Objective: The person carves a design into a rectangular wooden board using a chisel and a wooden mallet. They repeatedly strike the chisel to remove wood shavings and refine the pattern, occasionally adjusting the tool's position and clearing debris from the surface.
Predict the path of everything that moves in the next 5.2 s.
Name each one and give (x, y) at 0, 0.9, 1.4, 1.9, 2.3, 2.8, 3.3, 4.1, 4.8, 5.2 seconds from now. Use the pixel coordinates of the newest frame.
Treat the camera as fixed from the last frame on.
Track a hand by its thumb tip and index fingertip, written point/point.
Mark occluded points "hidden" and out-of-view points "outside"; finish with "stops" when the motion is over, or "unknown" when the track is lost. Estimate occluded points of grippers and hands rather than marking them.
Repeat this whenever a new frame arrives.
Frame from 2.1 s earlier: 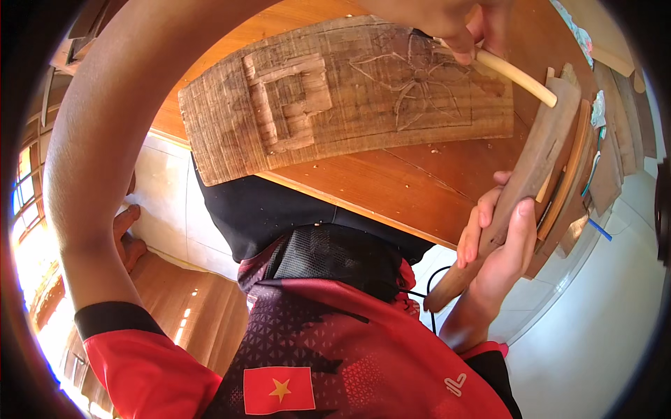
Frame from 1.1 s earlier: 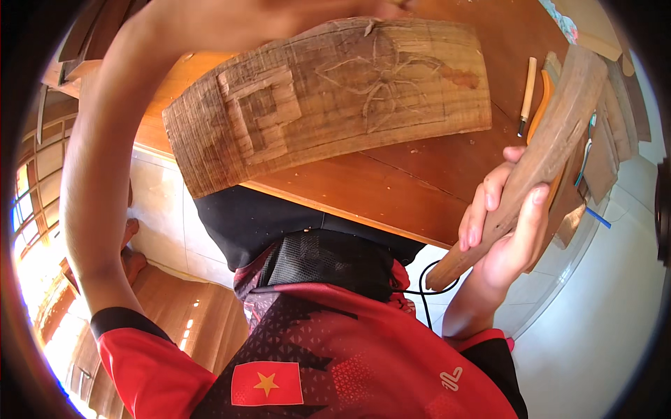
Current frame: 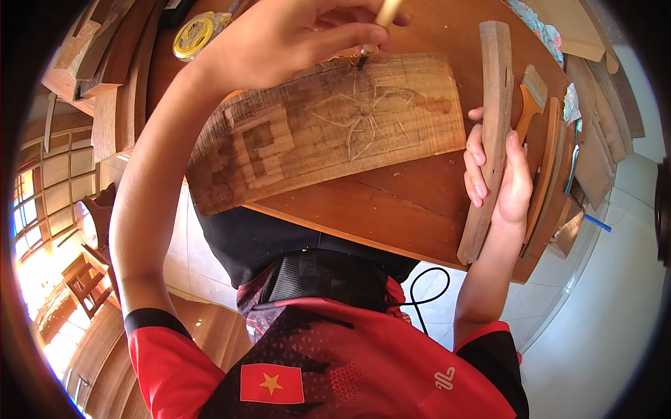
carving chisel with pale wooden handle: (385, 19) (322, 26) (365, 17) (420, 16) (376, 4) (344, 2) (462, 41) (441, 64) (435, 49) (454, 51)
long brown wooden mallet stick: (494, 141) (493, 142) (492, 144) (518, 99) (502, 103) (477, 119) stops
left hand: (382, 41)/(398, 22) (320, 48)/(344, 30) (350, 31)/(369, 13) (403, 53)/(390, 35) (380, 38)/(379, 26) (361, 12)/(369, 16) (427, 90)/(419, 42) (332, 178)/(335, 105) (334, 180)/(335, 107) (329, 176)/(337, 103)
right hand: (516, 127)/(470, 113) (518, 133)/(469, 115) (516, 136)/(470, 117) (495, 39)/(485, 63) (492, 84)/(490, 86) (464, 101)/(485, 104) (447, 38)/(434, 30) (411, 68)/(400, 62) (399, 64)/(388, 57) (426, 59)/(415, 58)

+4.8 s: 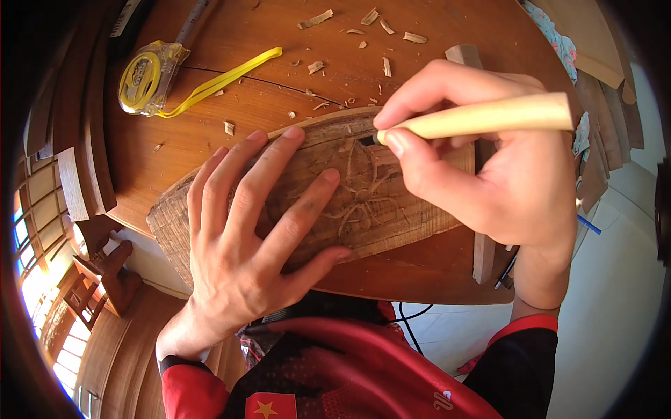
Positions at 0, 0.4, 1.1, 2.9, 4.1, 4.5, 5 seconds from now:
carving chisel with pale wooden handle: (461, 120) (485, 125) (480, 135) (455, 205) (521, 186) (504, 197) (492, 196)
right hand: (410, 137)/(395, 124) (446, 133)/(431, 124) (432, 153)/(422, 142) (411, 176)/(416, 172) (501, 188)/(480, 164) (485, 202)/(470, 182) (471, 207)/(449, 182)

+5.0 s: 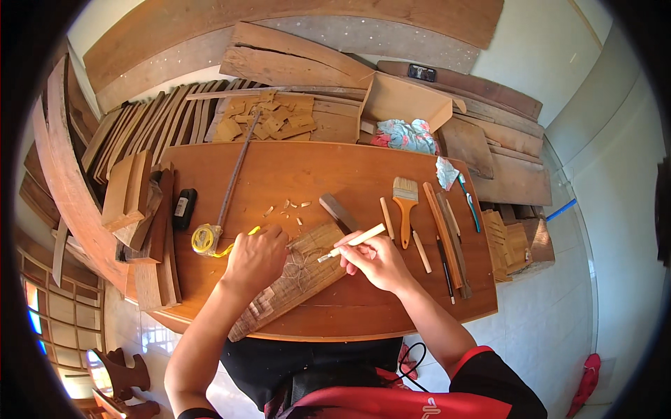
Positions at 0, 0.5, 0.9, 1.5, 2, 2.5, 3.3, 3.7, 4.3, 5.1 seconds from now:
carving chisel with pale wooden handle: (354, 242) (347, 240) (352, 229) (344, 219) (338, 219) (344, 221) (342, 222) (342, 224) (337, 229) (334, 225)
long brown wooden mallet stick: (354, 230) (354, 230) (354, 230) (354, 230) (375, 237) (408, 244) (406, 250) (413, 249) (414, 248) (406, 246)
left hand: (285, 253)/(277, 250) (284, 246)/(278, 245) (272, 223)/(270, 219) (327, 234)/(329, 227) stops
right hand: (343, 249)/(335, 249) (337, 246)/(331, 246) (340, 235)/(339, 232) (346, 231)/(351, 221) (391, 256)/(398, 247) (423, 272)/(411, 261) (421, 276)/(410, 268) (424, 277)/(411, 269) (426, 275)/(413, 268) (418, 275)/(407, 266)

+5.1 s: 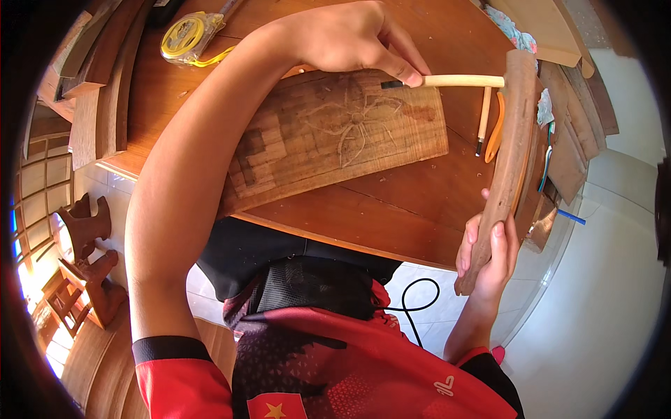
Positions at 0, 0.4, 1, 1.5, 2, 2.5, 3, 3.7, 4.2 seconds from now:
carving chisel with pale wooden handle: (445, 81) (437, 81) (429, 83) (447, 80) (444, 78) (435, 79) (430, 81) (428, 84) (395, 43)
long brown wooden mallet stick: (510, 172) (506, 175) (495, 168) (506, 168) (518, 174) (500, 164) (498, 160) (512, 164) (503, 160)
left hand: (430, 87)/(425, 78) (418, 85)/(416, 74) (408, 86)/(408, 77) (429, 83)/(423, 73) (423, 81)/(423, 71) (415, 81)/(415, 73) (407, 85)/(407, 73) (406, 85)/(403, 73) (377, 73)/(369, 73)

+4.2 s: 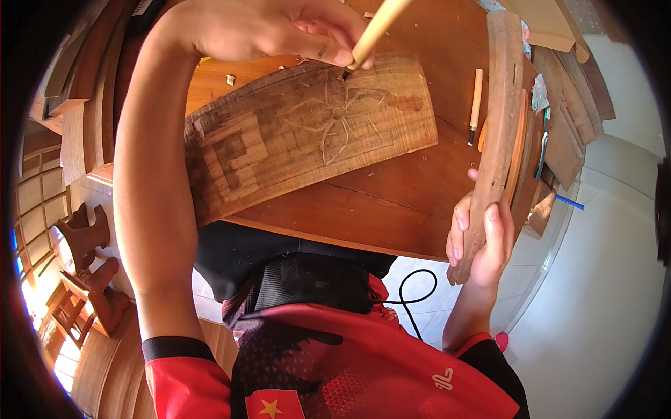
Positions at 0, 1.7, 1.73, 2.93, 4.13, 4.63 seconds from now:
carving chisel with pale wooden handle: (375, 31) (423, 46) (425, 47) (427, 60) (430, 48) (423, 59)
long brown wooden mallet stick: (497, 149) (509, 148) (523, 147) (521, 156) (506, 144) (499, 140)
left hand: (356, 64)/(350, 64) (408, 59)/(389, 56) (408, 59)/(391, 55) (404, 63)/(393, 57) (402, 55)/(398, 57) (405, 57)/(392, 48)
right hand: (499, 201)/(471, 171) (512, 194)/(484, 163) (512, 193)/(485, 162) (514, 191)/(487, 162) (507, 194)/(478, 164) (508, 186)/(480, 161)

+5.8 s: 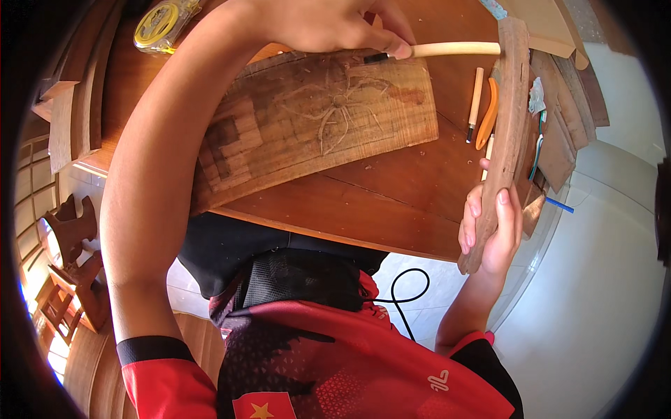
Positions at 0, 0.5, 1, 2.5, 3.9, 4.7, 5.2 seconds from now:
carving chisel with pale wooden handle: (434, 49) (428, 57) (424, 45) (433, 41) (424, 53) (414, 54) (429, 39)
left hand: (413, 52)/(406, 47) (404, 52)/(402, 46) (401, 48)/(394, 45) (407, 46)/(401, 42) (402, 52)/(397, 44) (395, 51)/(394, 46) (404, 48)/(394, 43)

